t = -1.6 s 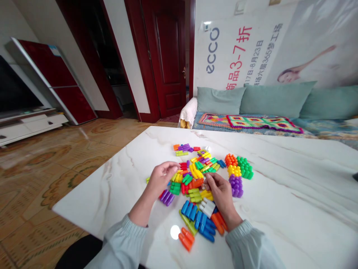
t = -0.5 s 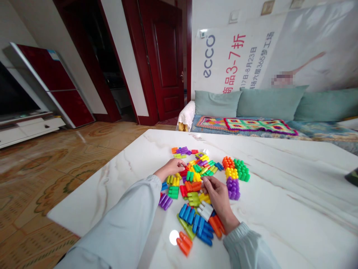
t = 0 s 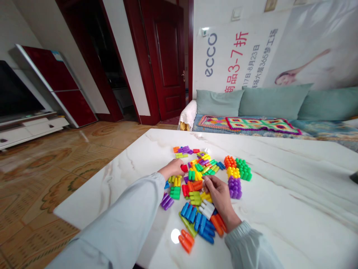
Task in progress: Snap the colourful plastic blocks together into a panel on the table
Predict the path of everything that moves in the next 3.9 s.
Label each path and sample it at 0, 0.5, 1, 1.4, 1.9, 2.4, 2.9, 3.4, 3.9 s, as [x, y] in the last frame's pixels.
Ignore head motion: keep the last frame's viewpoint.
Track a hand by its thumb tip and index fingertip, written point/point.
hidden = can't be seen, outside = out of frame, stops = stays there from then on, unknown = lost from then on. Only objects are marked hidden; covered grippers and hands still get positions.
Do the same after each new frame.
red plastic block: [184, 168] [197, 180] [199, 179] [200, 180] [253, 180] [245, 180] stops
left hand: [185, 175]/[184, 172] [194, 183]/[198, 181] [196, 178]/[197, 177] [197, 179]/[199, 177] [192, 177]/[196, 174] [192, 177]/[196, 176] stops
right hand: [205, 178]/[203, 182] [203, 181]/[202, 175] [203, 181]/[202, 178] [205, 181]/[203, 179] [261, 182]/[261, 181] [252, 182]/[249, 179] [223, 183]/[221, 179] [191, 192]/[189, 187] [192, 194]/[190, 190]

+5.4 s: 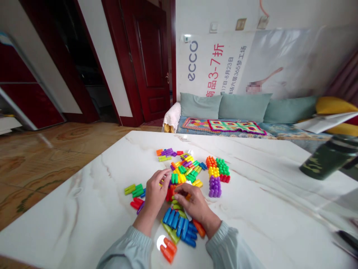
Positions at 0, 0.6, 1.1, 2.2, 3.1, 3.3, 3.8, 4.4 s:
red plastic block: [170, 193] [170, 193] [170, 193] [170, 193] [170, 193] [170, 193] [170, 193] [161, 176]
purple plastic block: [187, 164] [187, 164] [187, 164] [187, 162] [180, 175] [180, 177] [169, 160] [175, 166]
blue plastic block: [182, 228] [182, 228] [180, 219] hidden [163, 200] stops
blue plastic block: [191, 235] [191, 235] [187, 217] [174, 195] stops
white plastic block: [189, 211] [189, 211] [183, 199] hidden hidden hidden [171, 179] [171, 179]
left hand: [168, 175]/[170, 172] [173, 190]/[173, 178] [187, 227]/[190, 205] [190, 168]/[185, 163] [182, 173]/[180, 173] [184, 171]/[182, 175] [171, 156]/[171, 159] [161, 173]/[162, 169]
right hand: [176, 195]/[174, 194] [194, 181]/[191, 189] [198, 179]/[193, 186] [186, 182]/[185, 191] [190, 180]/[194, 168] [187, 182]/[186, 176] [188, 181]/[190, 177] [192, 180]/[191, 179]

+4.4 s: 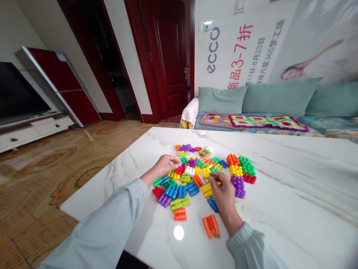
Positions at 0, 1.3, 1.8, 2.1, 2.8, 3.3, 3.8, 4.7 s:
red plastic block: [180, 170] [205, 178] [204, 178] [203, 176] [204, 177] [204, 177] [202, 178] [206, 179]
red plastic block: [158, 192] [158, 192] [159, 191] [183, 177] [198, 176] [198, 176] [197, 178] [203, 178]
left hand: [180, 167]/[181, 164] [194, 200]/[202, 196] [155, 193]/[164, 187] [183, 174]/[186, 173] [197, 171]/[194, 169] [198, 171]/[195, 170] [200, 173]/[196, 171] [192, 147]/[195, 144]
right hand: [211, 177]/[210, 176] [207, 179]/[208, 174] [206, 178]/[208, 176] [207, 177]/[208, 173] [206, 176]/[204, 175] [207, 176]/[203, 173] [202, 179]/[202, 175] [203, 180]/[206, 179]

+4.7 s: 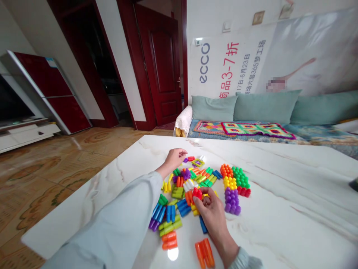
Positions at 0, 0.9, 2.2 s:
red plastic block: [198, 194] [203, 190] [256, 198]
red plastic block: [191, 158] [189, 179] [196, 192]
left hand: [184, 157]/[187, 154] [189, 176]/[191, 172] [197, 200]/[192, 184]
right hand: [195, 196]/[198, 194] [201, 192]/[200, 188] [258, 198]/[258, 197]

